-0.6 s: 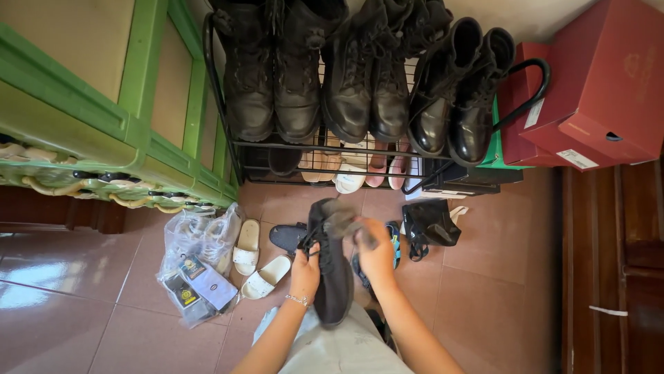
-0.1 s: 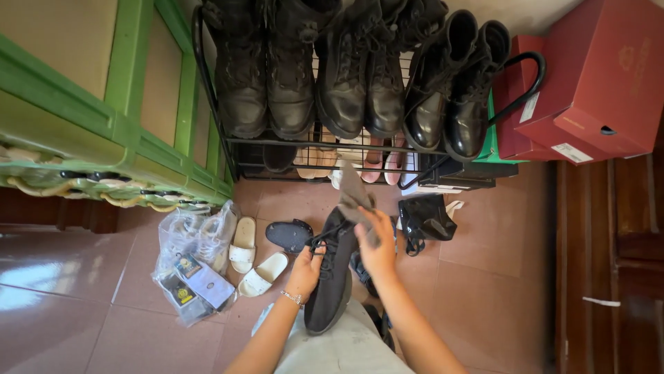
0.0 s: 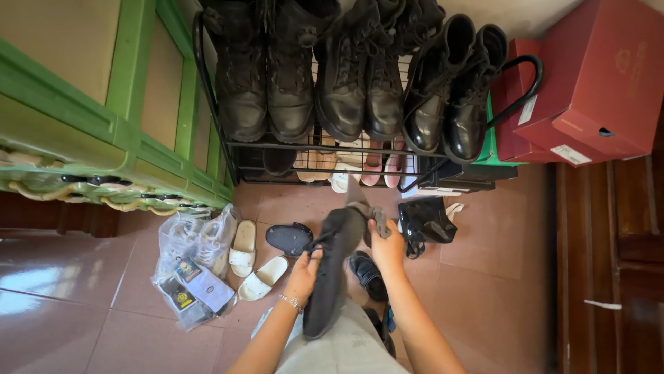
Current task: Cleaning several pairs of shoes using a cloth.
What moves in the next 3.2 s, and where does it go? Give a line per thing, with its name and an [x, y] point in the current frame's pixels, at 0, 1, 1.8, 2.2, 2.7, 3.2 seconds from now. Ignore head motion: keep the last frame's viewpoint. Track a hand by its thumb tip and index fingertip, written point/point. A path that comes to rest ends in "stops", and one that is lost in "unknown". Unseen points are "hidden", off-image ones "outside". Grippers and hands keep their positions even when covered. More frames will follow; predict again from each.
black lace-up sneaker: [330, 272] [286, 241] [271, 250] [261, 227] [278, 247] [267, 254]
gray-brown cleaning cloth: [365, 208] [325, 270] [304, 279] [282, 265] [333, 245] [327, 273]
left hand: [319, 252]/[324, 251] [264, 239]/[277, 233] [257, 246]/[290, 238] [280, 240]/[294, 239] [268, 240]/[284, 234] [246, 243]/[277, 236]
right hand: [368, 222]/[377, 216] [310, 285]/[317, 257] [303, 310]/[309, 292] [297, 289]/[291, 267] [331, 251]/[334, 240] [326, 271]/[329, 262]

